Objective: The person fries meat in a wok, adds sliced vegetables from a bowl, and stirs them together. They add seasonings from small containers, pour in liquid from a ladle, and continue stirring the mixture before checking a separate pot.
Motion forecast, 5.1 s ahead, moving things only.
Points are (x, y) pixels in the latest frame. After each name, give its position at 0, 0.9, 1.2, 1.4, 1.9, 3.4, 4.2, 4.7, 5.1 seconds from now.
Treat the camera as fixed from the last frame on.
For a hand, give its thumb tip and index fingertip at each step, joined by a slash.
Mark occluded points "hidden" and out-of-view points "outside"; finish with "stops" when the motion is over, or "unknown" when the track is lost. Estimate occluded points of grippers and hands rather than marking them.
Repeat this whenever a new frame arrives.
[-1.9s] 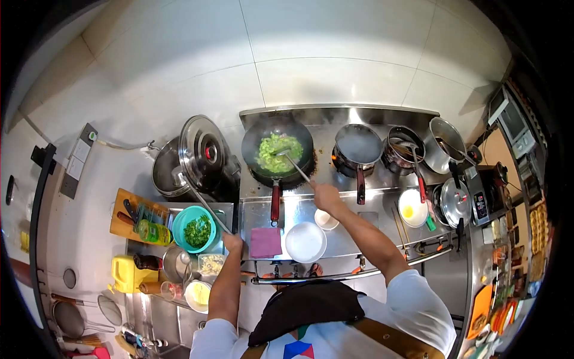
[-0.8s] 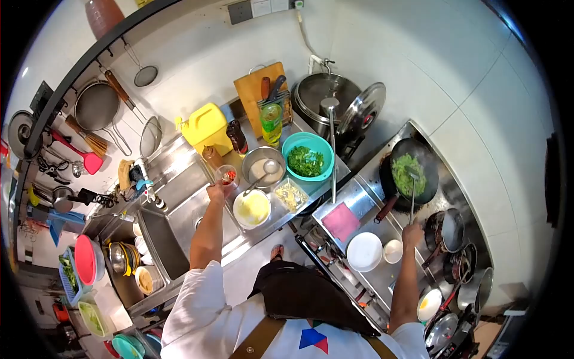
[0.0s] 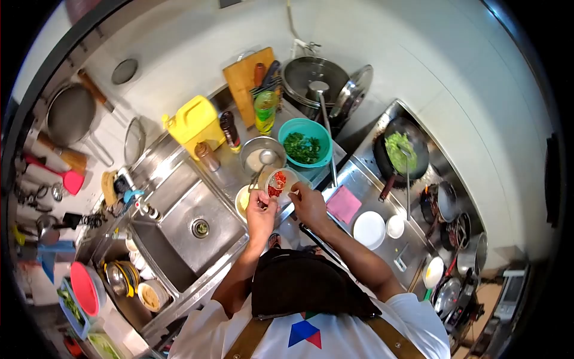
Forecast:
long metal wok spatula: (408, 182) (408, 182) (408, 182) (408, 182) (408, 182) (416, 178) (421, 142) (420, 183) (420, 185)
small clear cup of chopped red chili: (281, 183) (390, 170) (404, 155) (399, 147) (390, 150) (227, 172) stops
left hand: (273, 199)/(267, 198) (385, 171)/(382, 168) (402, 156)/(399, 154) (399, 147)/(395, 147) (387, 151)/(383, 151) (221, 178)/(223, 179) (219, 179)/(213, 176) (294, 166)/(292, 161) (357, 187)/(356, 180)
right hand: (292, 195)/(296, 191) (398, 181)/(396, 183) (423, 162)/(421, 166) (429, 149)/(429, 149) (424, 151)/(423, 149) (423, 203)/(423, 202) (432, 155)/(431, 154) (423, 209)/(423, 208) (426, 209)/(426, 207)

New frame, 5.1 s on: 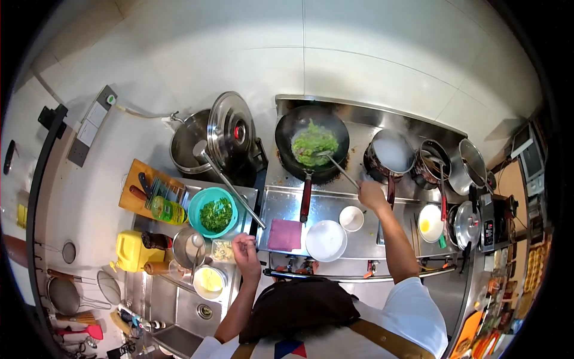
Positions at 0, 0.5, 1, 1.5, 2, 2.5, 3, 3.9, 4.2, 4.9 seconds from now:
long metal wok spatula: (341, 170) (337, 159) (331, 165) (326, 159) (316, 160) (329, 172) (320, 180) stops
left hand: (249, 241)/(244, 236) (255, 247)/(250, 241) (253, 251)/(249, 244) (256, 248)/(255, 241) (256, 252)/(254, 246) (264, 248)/(263, 240) (289, 254)/(290, 247) (395, 283)/(393, 278) (416, 287)/(411, 283) (444, 263)/(440, 260)
right hand: (361, 192)/(360, 188) (348, 182)/(347, 181) (342, 190)/(343, 184) (332, 182)/(335, 177) (328, 188)/(328, 185) (338, 202)/(337, 197) (343, 234)/(344, 225) (495, 214)/(496, 211) (488, 187)/(490, 182) (500, 185)/(498, 181)

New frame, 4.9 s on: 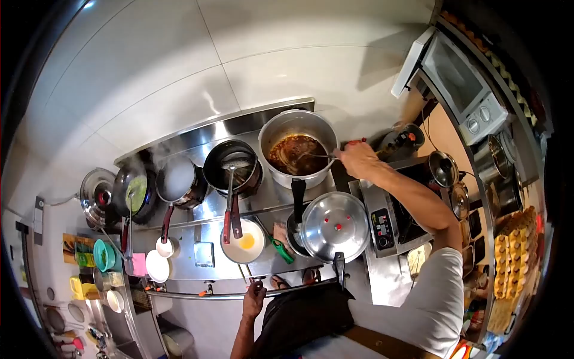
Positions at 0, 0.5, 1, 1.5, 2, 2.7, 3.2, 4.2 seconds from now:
metal stew-stirring utensil: (318, 156) (318, 148) (331, 154) (305, 141) (325, 171) (309, 163) (292, 181) (278, 182)
left hand: (264, 290)/(261, 285) (261, 288)/(258, 283) (264, 290)/(261, 284) (271, 288)/(270, 283) (316, 282)/(314, 276) (291, 287)/(291, 283) (236, 333)/(235, 331) (184, 345)/(184, 344)
right hand: (348, 161)/(342, 155) (331, 158)/(327, 150) (331, 153)/(335, 152) (319, 159)/(316, 150) (347, 182)/(341, 172) (316, 192)/(315, 174) (278, 221)/(286, 202) (161, 238)/(169, 239)

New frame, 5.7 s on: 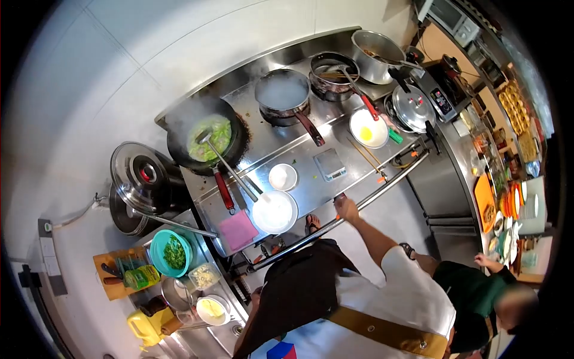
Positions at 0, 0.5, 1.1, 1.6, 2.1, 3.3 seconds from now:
long metal wok spatula: (228, 167) (228, 167) (228, 167) (228, 167) (218, 159) (227, 141)
left hand: (266, 284)/(264, 281) (258, 285)/(258, 281) (261, 293)/(258, 288) (260, 290)/(257, 286) (258, 282)/(256, 278) (252, 264)/(251, 261)
right hand: (335, 205)/(336, 204) (338, 223)/(337, 223) (339, 221)/(341, 221) (317, 231)/(320, 229) (243, 178)/(240, 166) (248, 149)/(242, 142)

